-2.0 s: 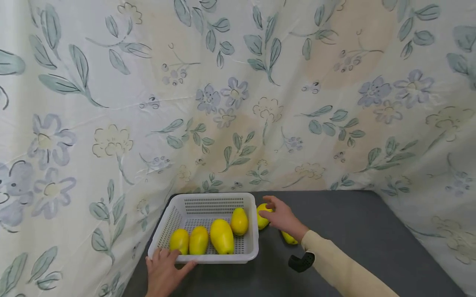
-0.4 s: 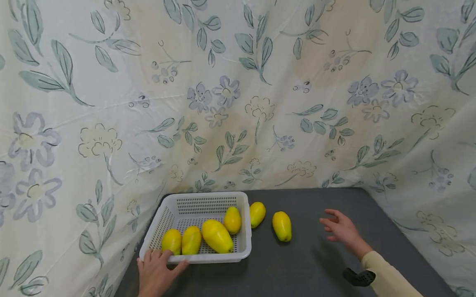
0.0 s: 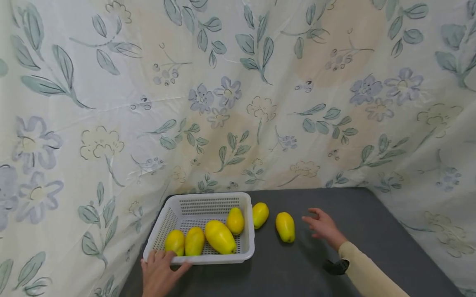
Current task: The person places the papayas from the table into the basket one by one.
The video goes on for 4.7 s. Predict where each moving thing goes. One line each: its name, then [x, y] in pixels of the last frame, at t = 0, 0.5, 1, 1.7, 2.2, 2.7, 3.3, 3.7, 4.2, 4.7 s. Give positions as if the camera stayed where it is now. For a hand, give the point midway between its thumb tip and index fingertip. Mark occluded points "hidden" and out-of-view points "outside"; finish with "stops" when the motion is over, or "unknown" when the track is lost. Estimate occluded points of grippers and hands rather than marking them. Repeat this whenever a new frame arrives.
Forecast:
yellow papaya: [286, 227] [286, 227] [282, 225] [283, 225] [301, 214] [315, 210] [315, 214] [315, 216] [300, 217] [257, 220]
right hand: [307, 214] [292, 213] [285, 220] [286, 220] [306, 207] [320, 202] [321, 207] [321, 208] [304, 210] [259, 212]

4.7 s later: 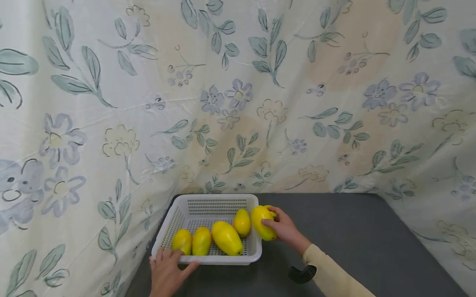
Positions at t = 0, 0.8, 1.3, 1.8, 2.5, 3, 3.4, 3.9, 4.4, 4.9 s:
yellow papaya: [264, 223] [243, 241] stops
right hand: [266, 215] [253, 219] [256, 219] [297, 213] [329, 225] [329, 227] [327, 227] [319, 226] [295, 212] [279, 212]

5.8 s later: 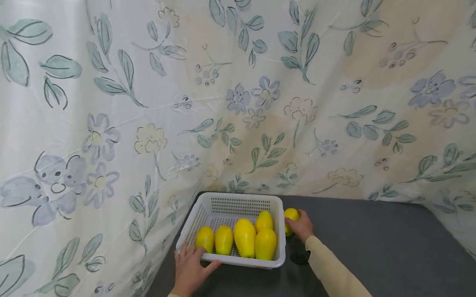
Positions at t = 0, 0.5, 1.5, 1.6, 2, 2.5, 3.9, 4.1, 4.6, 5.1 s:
yellow papaya: [291, 221] [292, 221] [343, 251] [345, 252] [347, 257] [344, 257] [257, 239] [235, 247] stops
right hand: [296, 216] [297, 216] [349, 239] [352, 240] [354, 244] [349, 243] [259, 226] [260, 231] [261, 232] [266, 232]

